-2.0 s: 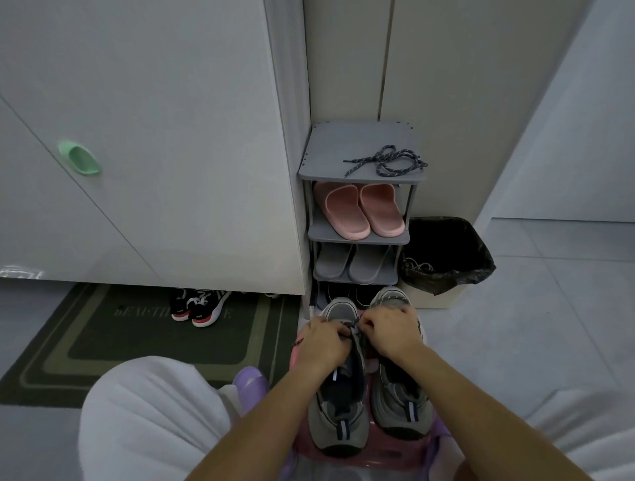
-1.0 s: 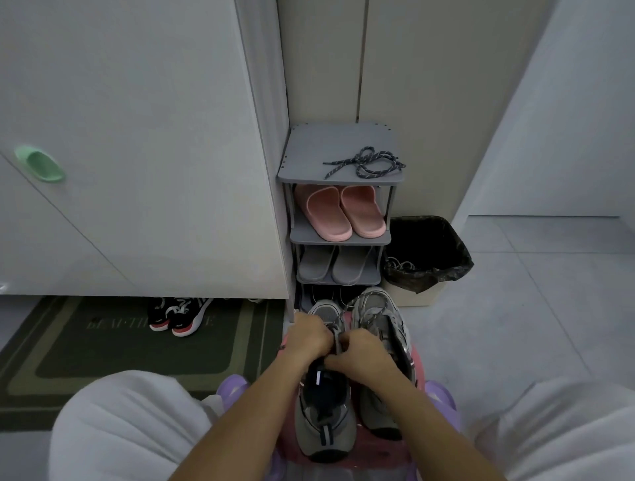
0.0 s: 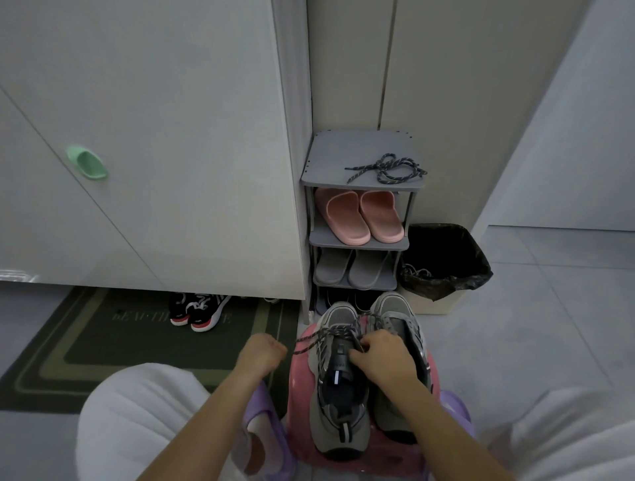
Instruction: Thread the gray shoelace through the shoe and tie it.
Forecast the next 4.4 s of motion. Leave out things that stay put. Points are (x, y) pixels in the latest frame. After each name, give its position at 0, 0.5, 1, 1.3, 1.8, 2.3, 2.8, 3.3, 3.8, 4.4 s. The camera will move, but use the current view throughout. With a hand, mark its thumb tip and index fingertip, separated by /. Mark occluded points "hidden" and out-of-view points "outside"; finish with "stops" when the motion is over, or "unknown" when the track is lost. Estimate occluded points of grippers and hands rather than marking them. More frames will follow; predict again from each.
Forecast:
gray speckled shoelace: (319, 334) (356, 334) (328, 331) (322, 332) (349, 326) (336, 326) (335, 325) (324, 319) (331, 313) (328, 326)
left hand: (281, 348)/(283, 358) (347, 332)/(347, 332) (291, 339)/(301, 351) (282, 357)/(286, 366) (346, 329)/(342, 328) (324, 334)/(320, 343) (322, 328)/(323, 319) (328, 290)/(329, 289) (304, 318)/(305, 320) (295, 347)/(291, 358)
right hand: (351, 350)/(368, 362) (360, 347)/(366, 355) (367, 344)/(372, 354) (367, 338)/(372, 350) (363, 337)/(370, 347) (367, 338)/(372, 347) (360, 316)/(367, 336) (331, 312)/(342, 316) (341, 275)/(349, 281) (319, 273)/(317, 275)

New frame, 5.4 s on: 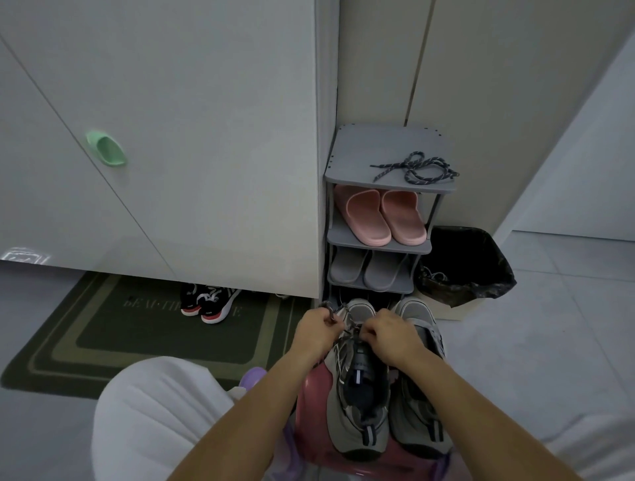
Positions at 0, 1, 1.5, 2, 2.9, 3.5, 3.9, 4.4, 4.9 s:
gray speckled shoelace: (349, 329) (349, 321) (365, 325) (372, 330) (376, 330) (361, 330) (379, 329) (389, 331) (411, 298)
left hand: (343, 326)/(342, 328) (358, 330)/(349, 335) (355, 335)/(342, 327) (354, 337)/(348, 332) (350, 335)/(341, 333) (350, 336)/(341, 336) (351, 338)/(342, 335) (324, 331)/(327, 345) (416, 320)/(415, 323)
right hand: (361, 330)/(361, 330) (356, 329)/(356, 334) (409, 317)/(403, 320) (400, 313)/(402, 315) (450, 319)/(444, 322) (369, 328)/(372, 322) (430, 312)/(432, 316) (459, 321)/(467, 324) (421, 273)/(426, 281)

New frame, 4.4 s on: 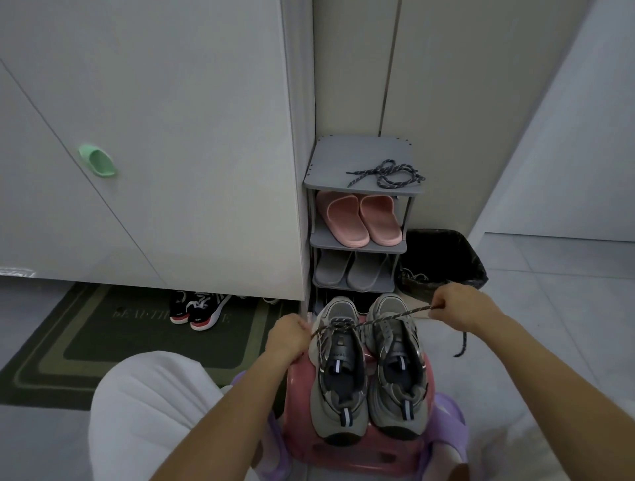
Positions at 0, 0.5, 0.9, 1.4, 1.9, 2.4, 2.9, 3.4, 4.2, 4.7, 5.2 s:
gray speckled shoelace: (365, 322) (382, 290) (364, 312) (357, 324) (353, 327) (352, 326) (351, 326) (339, 325) (357, 331) (331, 328) (352, 330)
left hand: (306, 327)/(308, 339) (387, 309)/(387, 313) (344, 322)/(343, 331) (365, 335)/(348, 345) (353, 344)/(346, 329) (359, 343)/(350, 330) (347, 334)/(351, 335) (316, 316)/(323, 322) (348, 332)/(349, 333) (281, 327)/(284, 332) (345, 328)/(346, 327)
right hand: (427, 310)/(434, 312) (390, 266)/(395, 273) (398, 275)/(408, 269) (371, 312)/(361, 305) (365, 325)/(363, 325) (364, 324)/(361, 324) (356, 334)/(365, 343) (363, 344)/(368, 356) (355, 346)/(364, 357) stops

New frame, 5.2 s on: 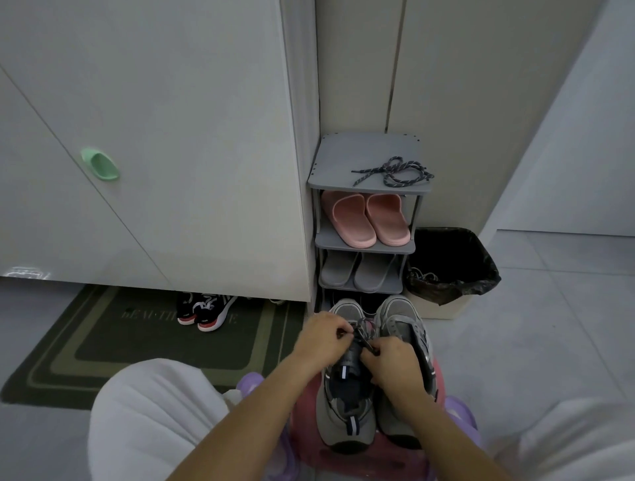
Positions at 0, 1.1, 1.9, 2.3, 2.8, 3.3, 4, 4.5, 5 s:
gray speckled shoelace: (358, 334) (347, 330) (336, 321) (338, 322) (337, 324) (338, 327) (344, 327) (352, 329) (340, 329)
left hand: (351, 333)/(353, 330) (330, 332)/(328, 327) (311, 302)/(316, 307) (308, 328)/(305, 336) (329, 329)/(327, 330) (331, 331)/(324, 337) (338, 336)/(334, 338) (339, 338)/(319, 321) (338, 339)/(329, 318)
right hand: (365, 351)/(370, 366) (368, 323)/(375, 348) (341, 286)/(341, 283) (366, 281)/(367, 268) (347, 313)/(345, 317) (343, 331)/(346, 333) (364, 323)/(362, 325) (400, 317)/(413, 323) (354, 325)/(356, 322)

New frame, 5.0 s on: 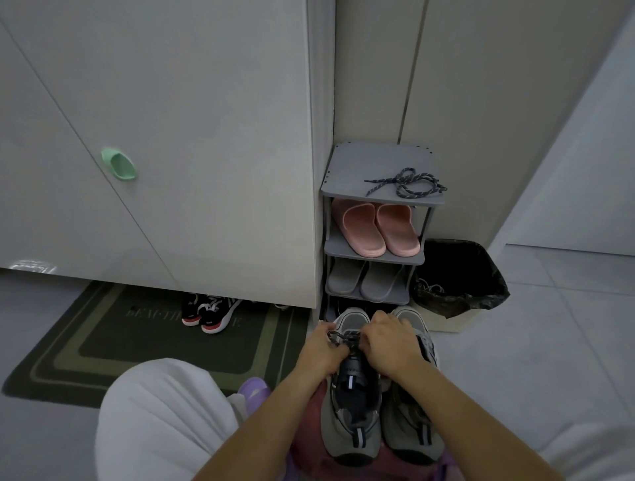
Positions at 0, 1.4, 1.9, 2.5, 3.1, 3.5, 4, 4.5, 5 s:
gray speckled shoelace: (348, 338) (375, 334) (363, 340) (363, 341) (364, 340) (371, 343) (346, 346) (366, 346) (357, 344)
left hand: (346, 348)/(337, 326) (381, 362)/(365, 357) (369, 363)/(362, 352) (372, 365)/(366, 354) (362, 349)/(361, 348) (356, 349)/(356, 342) (275, 344)/(277, 353) (358, 347)/(357, 342) (355, 349)/(338, 359)
right hand: (363, 335)/(364, 332) (394, 320)/(399, 322) (376, 343)/(378, 345) (376, 341)/(373, 342) (369, 348)/(387, 360) (370, 362)/(382, 382) (378, 364)/(390, 381) (374, 363)/(388, 377) (371, 360)/(385, 375)

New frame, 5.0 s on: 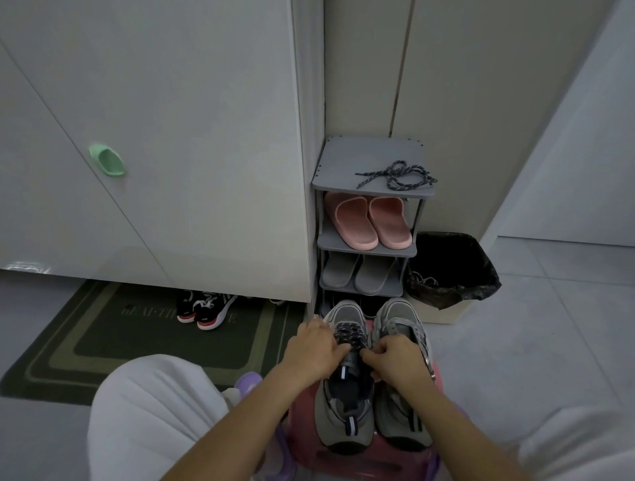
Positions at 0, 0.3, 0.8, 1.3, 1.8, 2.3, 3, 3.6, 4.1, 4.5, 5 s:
gray speckled shoelace: (349, 335) (346, 333) (332, 328) (340, 326) (335, 327) (335, 335) (338, 334) (343, 332) (356, 334) (344, 333) (358, 337)
left hand: (347, 340)/(330, 350) (322, 336)/(319, 336) (336, 313)/(329, 324) (317, 342)/(318, 342) (313, 326)/(312, 335) (330, 337)/(327, 340) (332, 337)/(325, 345) (339, 338)/(330, 346) (342, 337)/(332, 343) (339, 336)/(329, 340) (336, 333)/(329, 334)
right hand: (363, 351)/(377, 365) (365, 323)/(370, 343) (335, 326)/(341, 332) (364, 289)/(365, 294) (345, 302)/(347, 298) (336, 337)/(339, 344) (334, 344)/(338, 344) (355, 335)/(352, 338) (409, 325)/(417, 331) (348, 335)/(353, 329) (405, 324)/(413, 327)

